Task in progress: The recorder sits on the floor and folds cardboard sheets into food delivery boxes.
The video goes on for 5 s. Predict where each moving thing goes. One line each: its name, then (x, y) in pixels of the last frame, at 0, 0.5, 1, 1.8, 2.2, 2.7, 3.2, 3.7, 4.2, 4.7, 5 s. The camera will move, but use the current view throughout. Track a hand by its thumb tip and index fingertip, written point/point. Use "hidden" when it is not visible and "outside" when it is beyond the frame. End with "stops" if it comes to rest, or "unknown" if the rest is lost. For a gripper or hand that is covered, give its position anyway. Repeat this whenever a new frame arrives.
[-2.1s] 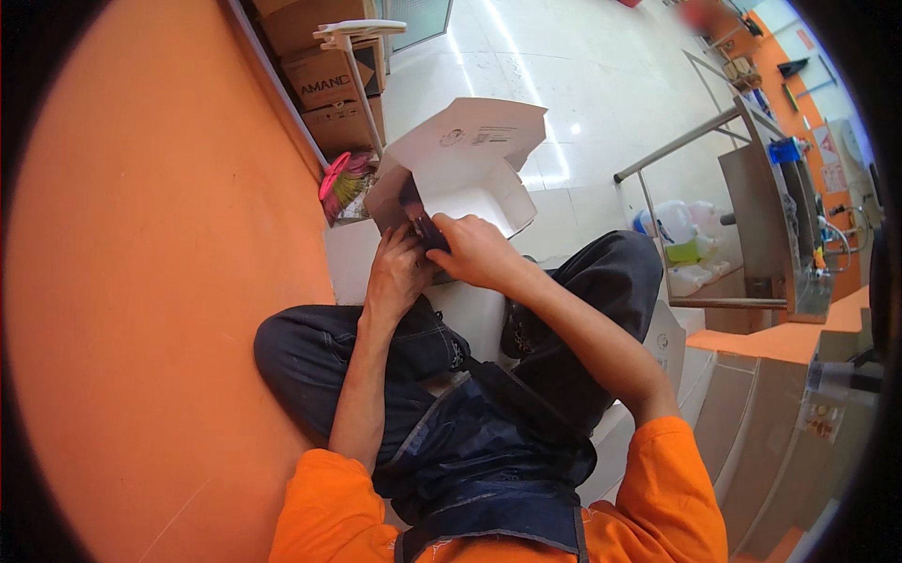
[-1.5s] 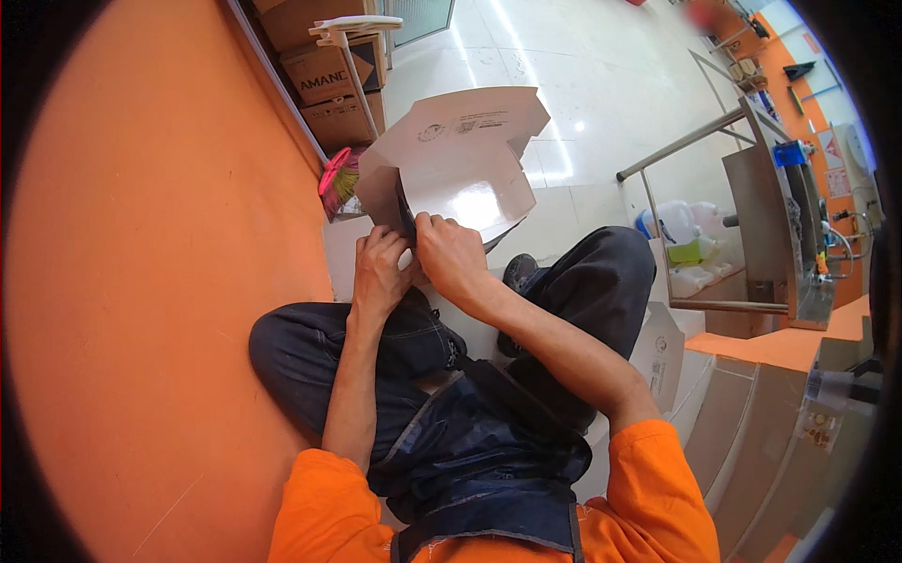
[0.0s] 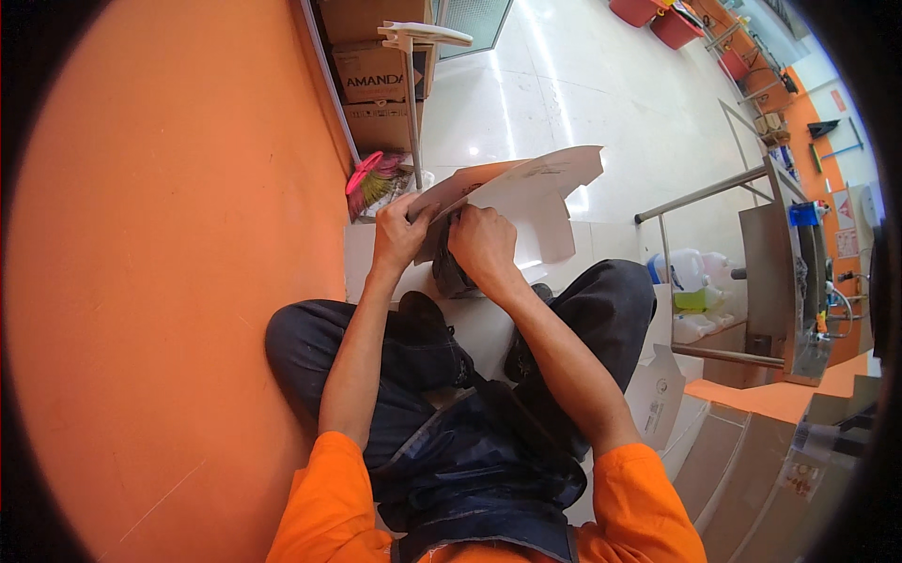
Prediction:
stack of nested dark blue food boxes: (454, 279) (504, 280) (519, 274) (531, 270) (493, 279) (489, 280) (486, 275) stops
blue food box with open white lid: (507, 211) (510, 216) (499, 210) (495, 218) (488, 211) (482, 204) (476, 199) (473, 196) (473, 193) (474, 201) (478, 207)
left hand: (434, 207)/(427, 201) (428, 215)/(423, 212) (405, 222)/(397, 229) (449, 249)/(440, 253) (441, 211)/(429, 203) (431, 196)/(422, 192) (424, 188)/(416, 191) (421, 179)/(413, 185) (423, 183)/(415, 186) (426, 202)/(416, 199) (428, 229)/(415, 223)
right hand: (455, 220)/(468, 224) (448, 233)/(454, 233) (440, 259)/(457, 258) (458, 288)/(464, 278) (545, 229)/(550, 227) (535, 240)/(538, 233) (532, 192)/(526, 198) (530, 194)/(526, 200) (522, 194)/(520, 198) (532, 202)/(531, 207) (536, 230)/(537, 228)

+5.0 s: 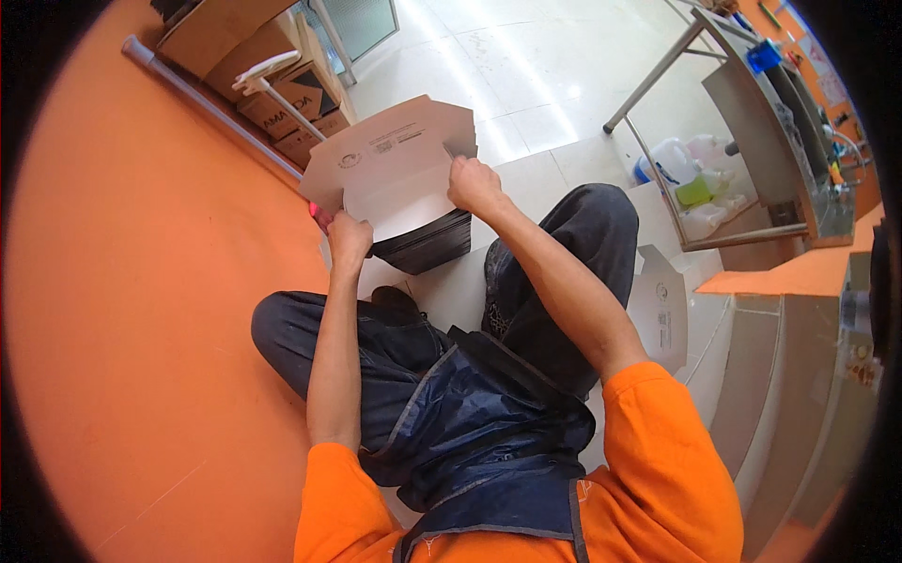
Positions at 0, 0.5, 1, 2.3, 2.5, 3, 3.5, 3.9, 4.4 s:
stack of nested dark blue food boxes: (427, 245) (440, 246) (437, 242) (413, 248) (412, 242) (400, 259) (395, 262) (390, 263) (445, 227)
blue food box with open white lid: (395, 183) (414, 185) (410, 182) hidden hidden hidden hidden hidden hidden
blue food box with open white lid: (655, 312) (655, 312) (656, 323) (366, 171) (378, 165) (384, 169) (388, 168) (383, 171) (394, 166)
left hand: (360, 221)/(350, 221) (374, 220)/(361, 220) (403, 229)/(385, 215) (381, 249)/(370, 225) (386, 252)/(373, 229) (380, 247)/(375, 235) (378, 247)/(372, 238) (373, 248)/(364, 239) (365, 243)/(358, 238)
right hand: (458, 179)/(460, 177) (474, 182)/(482, 174) (613, 334)/(630, 313) (431, 205)/(415, 204) (444, 200)/(433, 198) (382, 232)/(388, 217) (403, 230)/(393, 221) (380, 235)/(384, 222) (377, 237)/(376, 228)

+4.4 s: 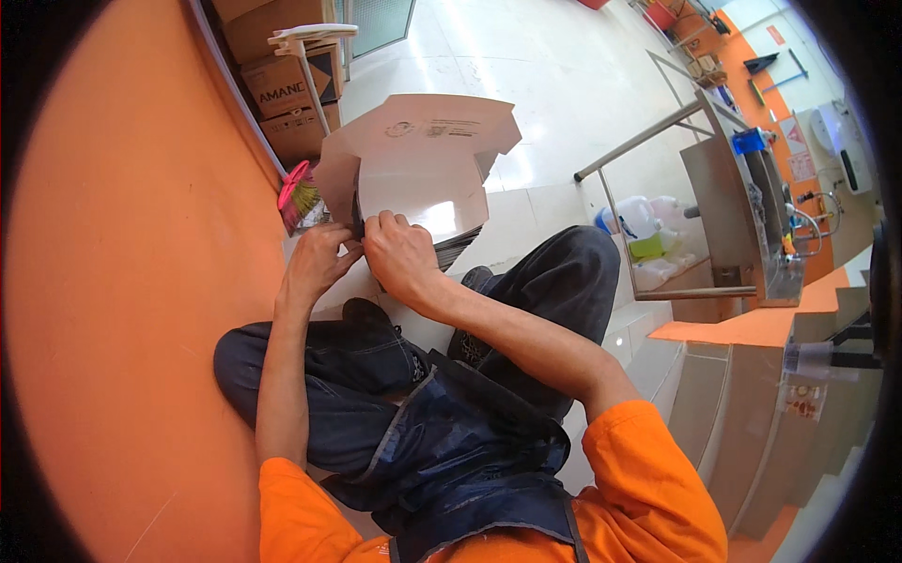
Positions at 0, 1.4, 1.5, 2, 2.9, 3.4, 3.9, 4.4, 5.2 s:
stack of nested dark blue food boxes: (451, 249) (375, 264) (373, 264) (377, 267) (412, 261) (421, 259) (424, 262) (422, 259) (410, 261)
blue food box with open white lid: (417, 176) (431, 188) (433, 188) (434, 193) (409, 184) (408, 197) (404, 196) (404, 190) (399, 190)
left hand: (362, 250)/(355, 243) (344, 180)/(332, 173) (348, 179)/(339, 181) (346, 192)/(342, 187) (345, 198)/(326, 206) (346, 210)/(337, 197) (355, 244)/(341, 239) (347, 189)/(333, 187) (341, 191)/(323, 175)
right hand: (378, 246)/(380, 236) (372, 189)/(387, 187) (378, 190)/(393, 191) (380, 203)/(391, 199) (474, 167)/(483, 159) (467, 193)/(470, 183) (461, 222)/(460, 211) (455, 179)/(456, 172) (454, 178)/(452, 174)

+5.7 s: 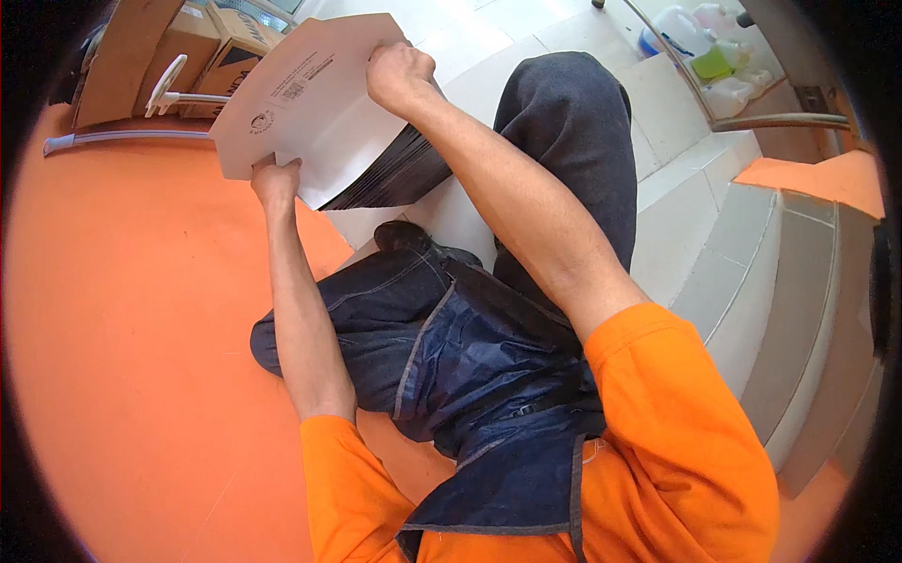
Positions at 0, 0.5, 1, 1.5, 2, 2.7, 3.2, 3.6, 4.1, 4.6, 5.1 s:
stack of nested dark blue food boxes: (395, 175) (396, 176) (396, 177) (395, 175) (395, 167) (423, 160) (435, 169) (435, 172) (421, 170) (445, 161) (436, 177)
blue food box with open white lid: (331, 124) (330, 126) (335, 121) (327, 120) (327, 120) (363, 108) (372, 112) (368, 112) (358, 127) (336, 126) (326, 136)
blue food box with open white lid: hidden hidden hidden hidden (728, 515) (703, 491) (697, 524) (796, 513) (236, 54) outside outside
left hand: (297, 159)/(281, 146) (308, 167)/(294, 161) (315, 180)/(301, 168) (312, 182)/(300, 179) (316, 185)/(297, 178) (370, 173)/(359, 151) (380, 191)/(370, 164) (382, 194)/(368, 169) (386, 178)/(381, 172) (439, 127)/(432, 120) (428, 114)/(420, 109)
right hand: (387, 76)/(388, 72) (396, 82)/(395, 78) (399, 96)/(402, 82) (392, 95)/(398, 79) (497, 82)/(502, 50) (677, 468)/(683, 477) (704, 475)/(710, 480) (808, 449)/(816, 446) (302, 136)/(282, 114) (370, 64)/(351, 53) (406, 62)/(374, 56)

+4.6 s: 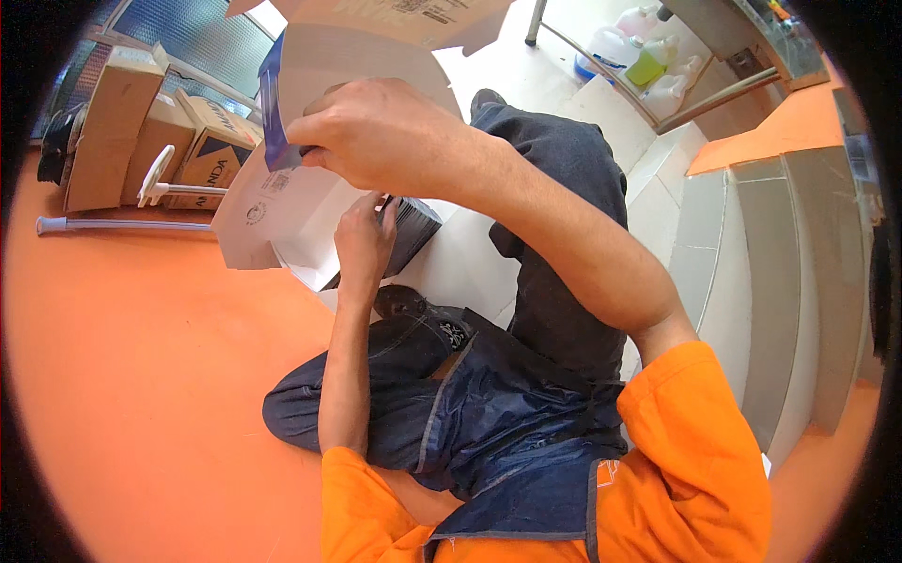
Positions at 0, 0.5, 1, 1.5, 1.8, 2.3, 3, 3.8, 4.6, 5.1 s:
stack of nested dark blue food boxes: (406, 236) (400, 252) (405, 260) (393, 215) (396, 215) (345, 274) (339, 283) (332, 281) (358, 262) (376, 247)
blue food box with open white lid: (299, 218) (291, 230) (283, 241) hidden hidden hidden hidden hidden hidden hidden
blue food box with open white lid: (359, 63) (385, 75) (335, 115) (283, 210) (282, 209) (276, 210) (270, 228) (284, 228) (280, 235) (310, 208)
left hand: (394, 204)/(387, 199) (382, 193)/(374, 189) (400, 207)/(387, 188) (386, 233)/(367, 218) (347, 295)/(329, 272) (314, 293)/(305, 263) (305, 274)/(302, 264) (260, 239)/(262, 231) (266, 249)/(268, 259) (320, 267)/(314, 265)
right hand: (319, 160)/(299, 152) (350, 154)/(320, 153) (340, 212)/(334, 211) (309, 312)/(293, 311) (306, 303)/(298, 302) (326, 270)/(323, 267) (293, 278)/(298, 239) (286, 228)/(303, 213) (315, 184)/(322, 162) (395, 176)/(404, 175)

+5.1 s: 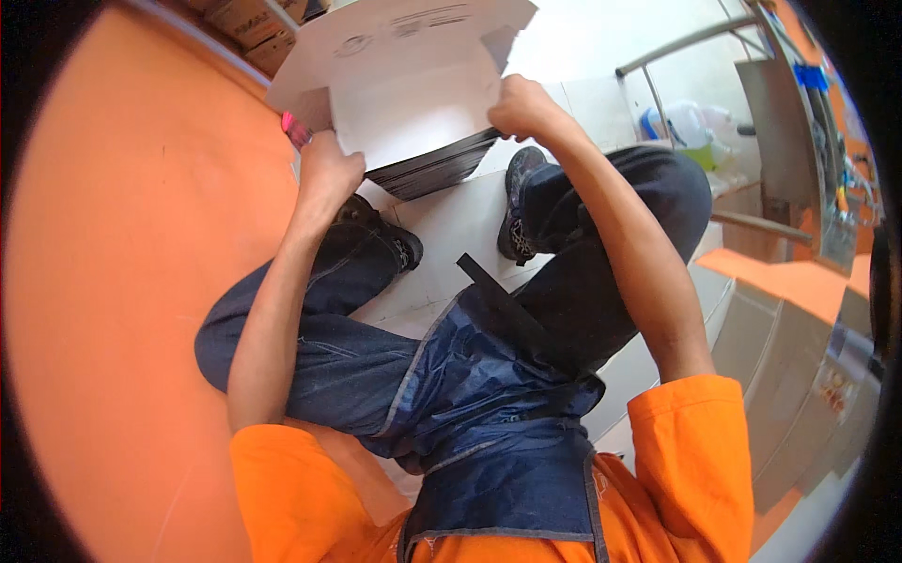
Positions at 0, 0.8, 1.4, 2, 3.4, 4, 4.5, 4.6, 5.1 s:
stack of nested dark blue food boxes: (430, 169) (437, 161) (426, 160) (421, 165) (437, 166) (433, 151) (428, 147) (422, 144) (426, 133)
blue food box with open white lid: (409, 91) (394, 83) (390, 80) (385, 90) (421, 87) (416, 71) (408, 58) (403, 54) (403, 41)
small stack of blue food boxes: hidden hidden hidden hidden (598, 539) (598, 539) (598, 539) (598, 539) (595, 520)
left hand: (359, 158)/(348, 152) (332, 90)/(318, 84) (331, 98)/(312, 92) (332, 129)/(319, 124) (360, 130)/(350, 116) (365, 111)/(359, 103) (361, 98)/(352, 102) (354, 91)/(346, 101) (362, 86)/(355, 86)
right hand: (492, 115)/(496, 119) (464, 60)/(464, 55) (459, 62)/(465, 55) (469, 76)/(467, 72) (478, 117)/(484, 132) (599, 262)/(657, 242) (588, 426)/(607, 418) (620, 482)/(623, 483) (604, 495)/(605, 495)

